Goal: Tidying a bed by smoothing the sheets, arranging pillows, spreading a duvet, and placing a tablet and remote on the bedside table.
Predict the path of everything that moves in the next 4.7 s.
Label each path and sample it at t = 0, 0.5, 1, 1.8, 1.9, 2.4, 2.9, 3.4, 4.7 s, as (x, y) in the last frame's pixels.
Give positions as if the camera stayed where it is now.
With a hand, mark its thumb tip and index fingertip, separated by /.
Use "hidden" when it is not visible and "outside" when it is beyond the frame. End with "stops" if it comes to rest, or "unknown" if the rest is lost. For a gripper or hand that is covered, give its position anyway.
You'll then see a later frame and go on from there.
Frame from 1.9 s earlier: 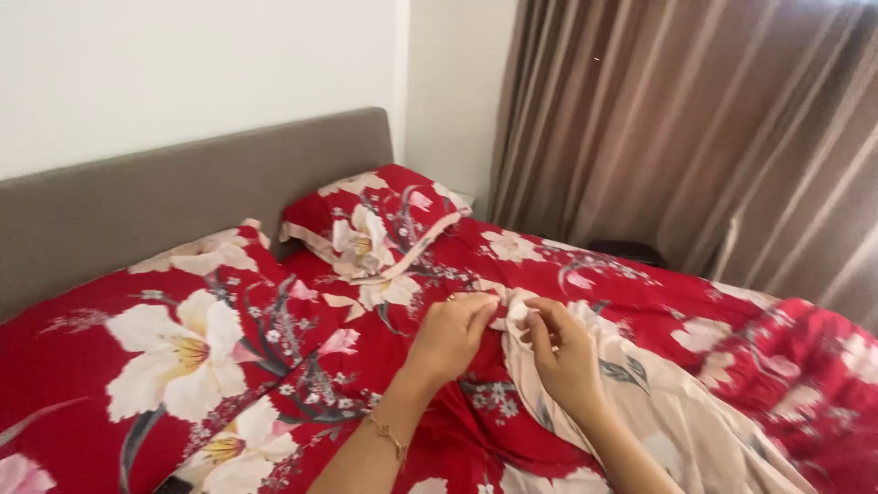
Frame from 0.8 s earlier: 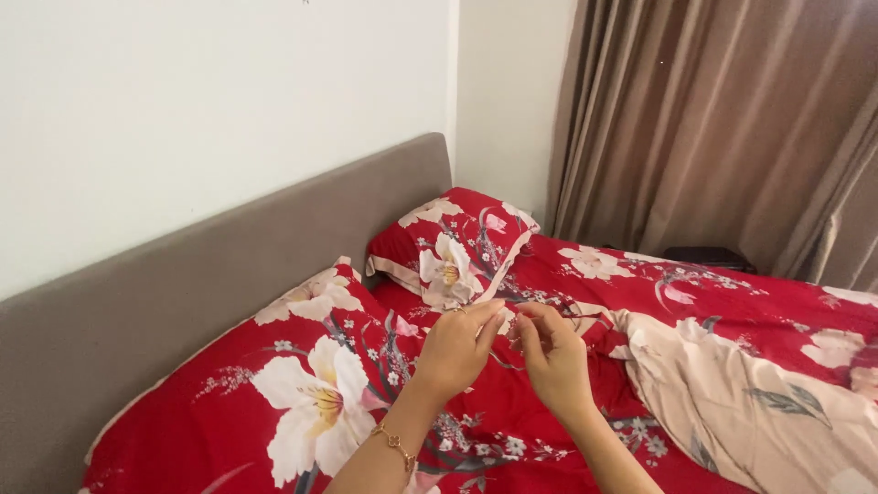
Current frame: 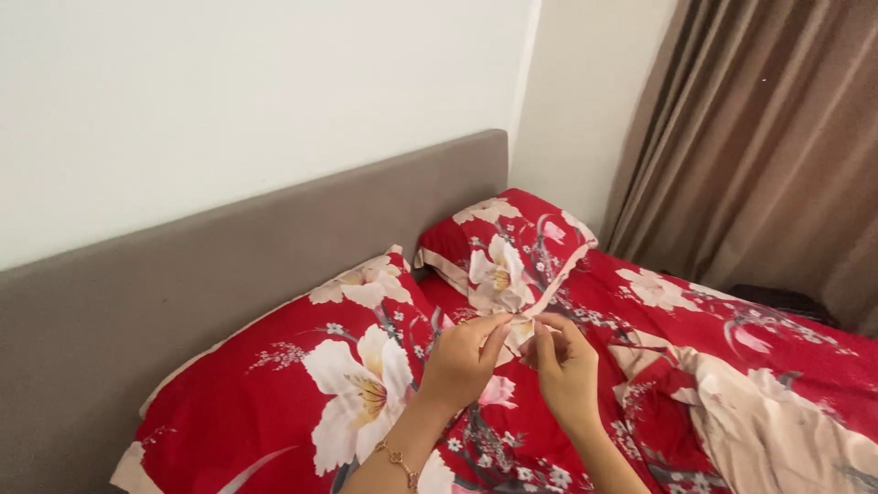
red floral pillow with beige trim: (316, 395) (316, 395) (316, 395) (316, 395) (316, 395) (325, 397) (345, 336) (350, 354) (342, 368)
left hand: (507, 326)/(512, 316) (423, 292)/(433, 285) (395, 297)/(404, 288) (354, 334)/(339, 310) (354, 328)/(338, 305) (321, 305)/(306, 315) (327, 256)/(323, 268) (304, 301)/(282, 303) (221, 347)/(204, 360)
right hand: (538, 328)/(530, 321) (458, 298)/(453, 293) (429, 307)/(426, 306) (433, 381)/(452, 374) (435, 382)/(452, 380) (457, 399)/(476, 421) (483, 348)/(489, 360) (437, 372)/(447, 378) (416, 396)/(426, 398)

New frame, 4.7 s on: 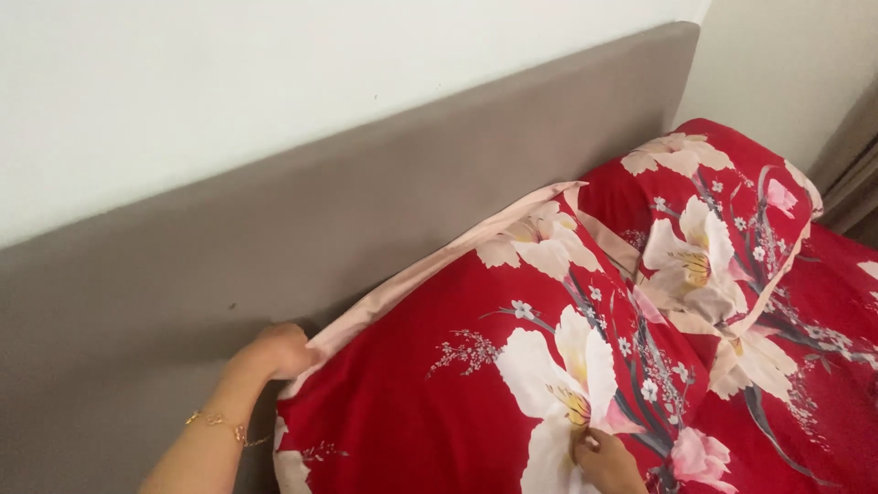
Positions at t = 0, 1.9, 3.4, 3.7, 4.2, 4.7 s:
red floral pillow with beige trim: (480, 395) (460, 406) (460, 415) (461, 418) (457, 413) (454, 406)
left hand: (320, 354)/(298, 365) (218, 361)/(225, 358) (213, 365)/(247, 366) (295, 342)/(283, 322) (332, 334)/(311, 303) (348, 317)/(321, 295)
right hand: (577, 441)/(584, 438) (537, 480)/(562, 465) (570, 438)/(581, 418) (567, 438)/(577, 418) (568, 432)/(577, 411) (555, 425)/(568, 409)

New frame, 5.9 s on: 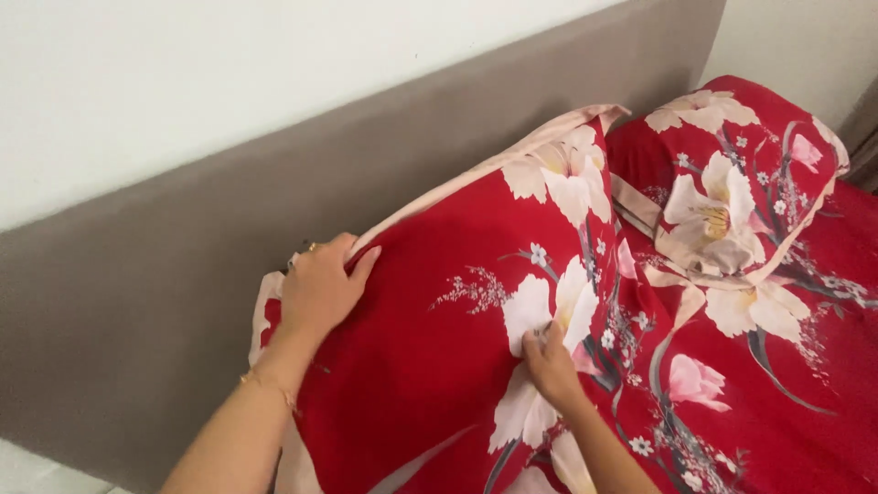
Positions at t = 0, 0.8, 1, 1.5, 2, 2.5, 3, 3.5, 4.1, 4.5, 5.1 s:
red floral pillow with beige trim: (460, 336) (447, 335) (431, 337) (439, 349) (442, 342) (516, 288) stops
left hand: (373, 249)/(356, 261) (260, 283)/(257, 292) (217, 292)/(217, 300) (287, 267)/(279, 250) (382, 354)/(367, 266) (467, 391)/(530, 334) (624, 448)/(683, 390) outside outside outside outside
right hand: (527, 332)/(537, 329) (520, 357)/(550, 323) (533, 356)/(562, 324) (566, 355)/(603, 316) (621, 381)/(666, 332) (669, 412)/(713, 357) (745, 464)/(791, 401) outside outside outside outside

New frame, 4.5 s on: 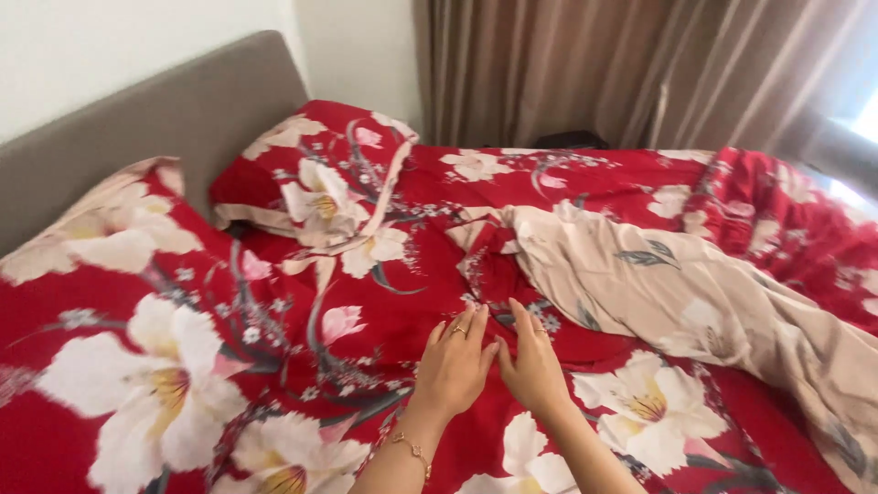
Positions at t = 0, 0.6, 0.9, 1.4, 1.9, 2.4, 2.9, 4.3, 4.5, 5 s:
beige and red floral duvet: (672, 291) (672, 291) (672, 291) (672, 291) (672, 291) (663, 273) (667, 275) (685, 279) stops
left hand: (494, 345)/(485, 308) (541, 351)/(541, 324) (544, 359)/(538, 332) (554, 340)/(547, 315) (543, 352)/(537, 328) (530, 344)/(531, 309) (520, 363)/(524, 366) (533, 343)/(534, 323) (562, 322)/(545, 287) (542, 341)/(554, 346)
right hand: (501, 343)/(511, 301) (549, 347)/(560, 317) (559, 357)/(565, 327) (561, 340)/(568, 314) (548, 369)/(564, 339) (567, 331)/(568, 345) (549, 360)/(552, 373) (632, 338)/(641, 348) (637, 343)/(644, 352) (623, 327)/(628, 329)

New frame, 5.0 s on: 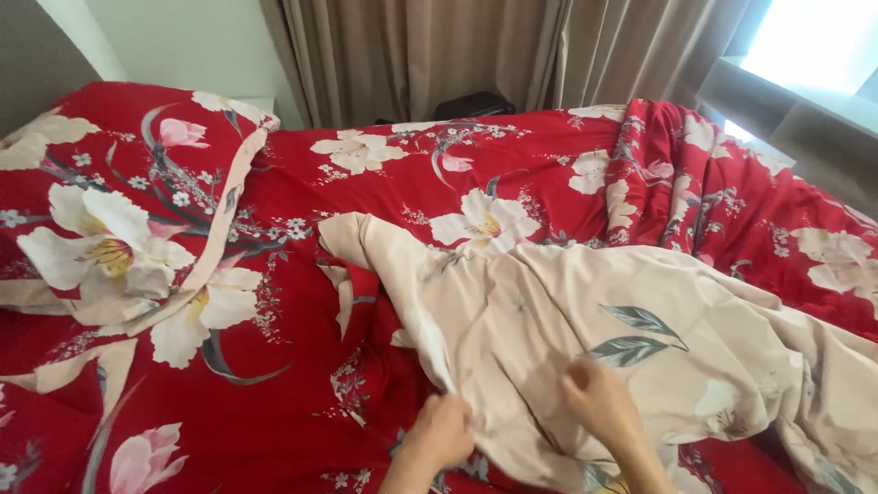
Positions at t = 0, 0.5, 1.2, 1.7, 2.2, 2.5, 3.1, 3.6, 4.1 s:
beige and red floral duvet: (645, 350) (635, 354) (635, 370) (637, 373) (646, 389) (647, 406) (627, 430) (612, 412) (636, 461)
left hand: (455, 437)/(473, 435) (493, 481)/(480, 436) (474, 453)/(480, 462) (459, 421)/(457, 427) (456, 403)/(454, 417) (456, 401)/(452, 415) (433, 429)/(432, 432) (425, 439)/(424, 434) (445, 458)/(438, 405)
right hand: (562, 386)/(568, 384) (593, 356)/(585, 321) (567, 394)/(568, 372) (569, 410)/(568, 385) (571, 457)/(567, 448) outside outside (569, 483)/(580, 402) outside

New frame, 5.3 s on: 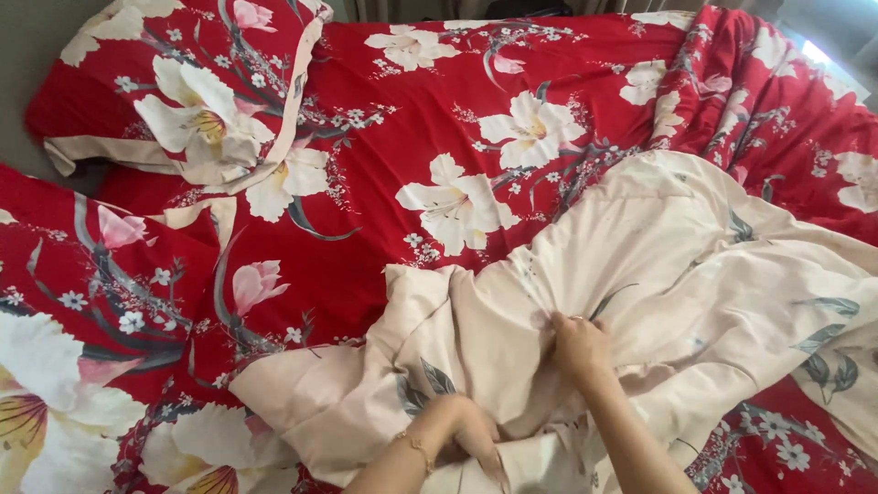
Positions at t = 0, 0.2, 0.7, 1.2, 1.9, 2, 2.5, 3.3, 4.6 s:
beige and red floral duvet: (631, 336) (629, 335) (642, 340) (638, 323) (617, 310) (625, 292) (641, 328) (624, 313) (618, 266)
left hand: (505, 478)/(499, 464) (485, 371)/(479, 359) (484, 311)/(435, 278) (490, 267)/(485, 269) (511, 297)/(504, 309) (509, 282)/(480, 280) (545, 345)/(545, 325) (474, 284)/(474, 265) (494, 290)/(497, 287)
right hand: (566, 341)/(554, 332) (566, 342)/(560, 343) (562, 323)/(558, 330) (561, 280)/(561, 281) (641, 208)/(649, 211) (718, 169)/(671, 129) (619, 317)/(637, 309) (481, 300)/(477, 268) (522, 243)/(506, 224)

